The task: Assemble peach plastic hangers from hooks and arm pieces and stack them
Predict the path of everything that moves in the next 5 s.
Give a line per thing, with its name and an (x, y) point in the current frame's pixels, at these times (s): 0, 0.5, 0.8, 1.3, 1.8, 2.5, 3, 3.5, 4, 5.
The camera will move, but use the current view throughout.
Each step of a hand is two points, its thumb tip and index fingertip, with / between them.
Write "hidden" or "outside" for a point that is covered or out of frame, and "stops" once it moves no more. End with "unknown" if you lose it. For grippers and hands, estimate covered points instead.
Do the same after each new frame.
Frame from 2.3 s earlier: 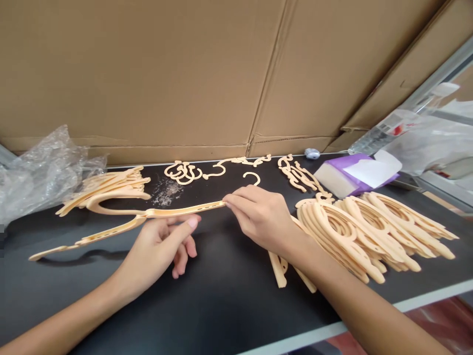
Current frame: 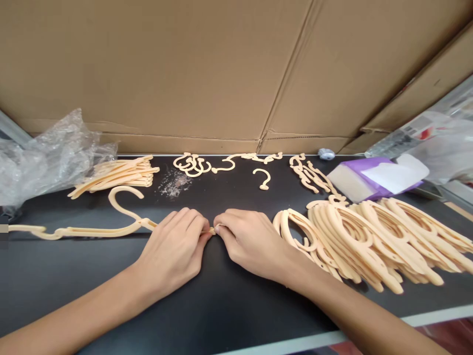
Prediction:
peach folding plastic hanger: (143, 223) (145, 222) (141, 223) (140, 226) (137, 232) (138, 236) (138, 239) (140, 236) stops
small peach hanger end piece: hidden hidden hidden hidden hidden hidden (218, 229) (226, 216) (223, 207) (221, 229)
left hand: (205, 229)/(202, 239) (206, 230)/(208, 234) (203, 229)/(207, 234) (206, 230)/(203, 240) (207, 230)/(205, 244) (205, 232)/(205, 247) (207, 234)/(207, 247) (210, 233)/(209, 242) (208, 229)/(209, 235) (206, 230)/(209, 238)
right hand: (224, 227)/(224, 240) (224, 229)/(222, 237) (220, 228)/(221, 235) (223, 229)/(223, 237) (222, 228)/(223, 242) (222, 228)/(226, 243) (229, 222)/(224, 235) (228, 216)/(214, 210) (229, 210)/(220, 212) (228, 225)/(231, 240)

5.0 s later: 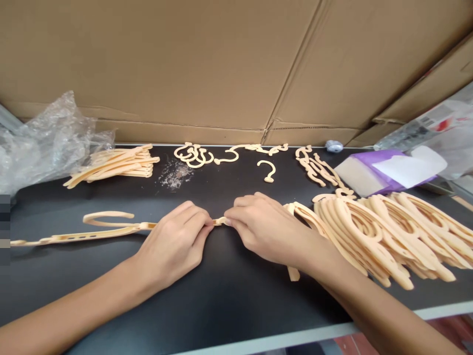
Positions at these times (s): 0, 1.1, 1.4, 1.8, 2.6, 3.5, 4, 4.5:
peach folding plastic hanger: (142, 227) (154, 157) (135, 163) (119, 166) (201, 157) (212, 156) (196, 209) (203, 210)
small peach hanger end piece: (224, 221) (247, 180) (246, 187) (253, 160) hidden hidden hidden hidden
left hand: (209, 222)/(212, 231) (200, 219)/(213, 216) (196, 195)/(201, 191) (182, 177)/(185, 172) (187, 182)/(189, 179) (166, 160)/(169, 165) (171, 172)/(166, 160) (196, 199)/(198, 178)
right hand: (232, 217)/(234, 232) (251, 180)/(243, 186) (246, 185)/(240, 191) (240, 190)/(238, 187) (240, 191)/(230, 191) (253, 181)/(243, 182) (243, 208)/(231, 206) (216, 232)/(210, 226)

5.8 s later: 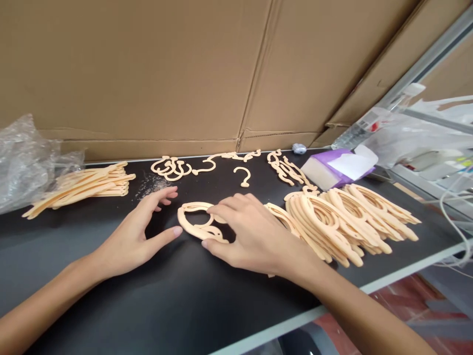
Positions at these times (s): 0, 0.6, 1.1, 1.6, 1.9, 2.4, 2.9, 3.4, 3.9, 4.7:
peach folding plastic hanger: (203, 223) (292, 230) (276, 239) (279, 240) (284, 242) (285, 243) (280, 243) (279, 246) (280, 240) (280, 240)
peach plastic hanger hook: (242, 176) (242, 176) (242, 176) (242, 176) (242, 176) (242, 176) (242, 176) (242, 176) (236, 172) (194, 197)
left hand: (181, 227)/(177, 191) (183, 233)/(181, 200) (186, 239)/(190, 215) (241, 281)/(247, 263) (263, 271)/(268, 259) (273, 286)/(281, 262) (274, 291)/(273, 261) (274, 290)/(270, 263) (273, 289)/(272, 262) (258, 288)/(266, 277)
right hand: (209, 240)/(209, 219) (305, 248)/(315, 241) (281, 246)/(289, 233) (259, 222)/(259, 197) (269, 218)/(261, 200) (269, 220)/(258, 204) (270, 222)/(256, 206) (265, 222)/(256, 208) (236, 182)/(238, 176) (209, 213)/(193, 201)

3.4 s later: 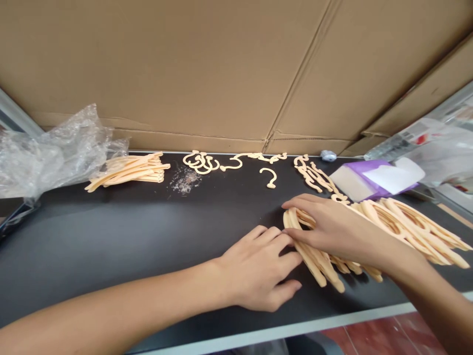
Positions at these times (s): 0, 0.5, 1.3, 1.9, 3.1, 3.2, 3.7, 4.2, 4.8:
peach plastic hanger hook: (269, 177) (263, 171) (230, 188) (227, 227) (228, 207) (231, 203) (238, 198) (230, 203) (219, 210)
curved peach hanger arm: hidden hidden hidden hidden (202, 213) (205, 213) (209, 225) (206, 228) (212, 236)
left hand: (301, 287)/(296, 262) (299, 287)/(298, 261) (284, 283)/(291, 274) (143, 173)/(144, 171) (198, 240)/(197, 247) (195, 236)/(196, 245) (183, 225)/(204, 226) (195, 226)/(199, 228) (208, 235)/(208, 240)
right hand: (292, 222)/(282, 208) (265, 180)/(266, 175) (247, 204)/(232, 191) (244, 232)/(232, 227) (242, 213)/(230, 207) (244, 211)/(232, 203) (247, 205)/(237, 195) (234, 212)/(226, 205) (223, 224)/(223, 226)

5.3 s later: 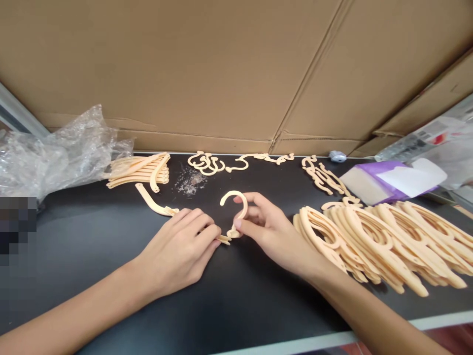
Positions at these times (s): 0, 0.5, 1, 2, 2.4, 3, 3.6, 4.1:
peach plastic hanger hook: (236, 207) (233, 211) (232, 212) (231, 210) (229, 210) (246, 202) (296, 175) (244, 205)
curved peach hanger arm: (219, 238) (219, 238) (221, 238) (218, 237) (217, 236) (214, 226) (224, 189) (194, 240)
curved peach hanger arm: (153, 204) (153, 204) (153, 204) (153, 204) (153, 204) (153, 204) (175, 206) (226, 237)
left hand: (217, 238)/(215, 243) (218, 235)/(214, 241) (219, 235)/(214, 241) (216, 234)/(214, 242) (216, 234)/(215, 241) (203, 223)/(209, 222) (194, 223)/(198, 225) (216, 238)/(223, 231)
right hand: (233, 224)/(232, 209) (234, 226)/(228, 212) (235, 228)/(234, 221) (231, 227)/(235, 222) (232, 227)/(233, 224) (243, 215)/(246, 214) (274, 188)/(292, 189) (240, 217)/(248, 217)

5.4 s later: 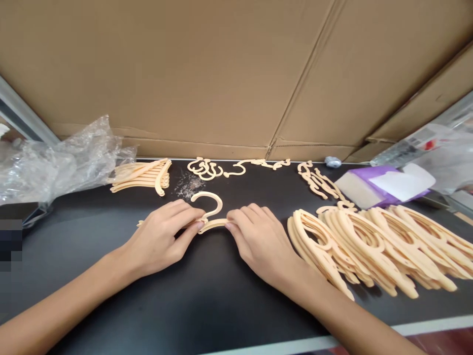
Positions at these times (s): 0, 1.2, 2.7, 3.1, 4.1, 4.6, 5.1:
peach plastic hanger hook: (209, 204) (210, 206) (210, 218) (212, 223) (204, 218) (180, 176) (189, 175)
curved peach hanger arm: (170, 225) (175, 228) (180, 219) (175, 225) (170, 232) (169, 210) (167, 209)
curved peach hanger arm: (223, 223) (251, 226) (254, 226) (255, 230) (251, 221) (228, 212) (219, 218)
left hand: (200, 222)/(206, 220) (201, 226)/(208, 226) (203, 229)/(215, 231) (206, 231)/(217, 231) (209, 228)/(213, 228) (197, 207)/(197, 200) (192, 203)/(190, 200)
right hand: (230, 223)/(229, 229) (224, 222)/(222, 222) (227, 222)/(220, 223) (224, 224)/(221, 227) (227, 213)/(228, 225) (244, 198)/(244, 204) (238, 224)/(229, 223)

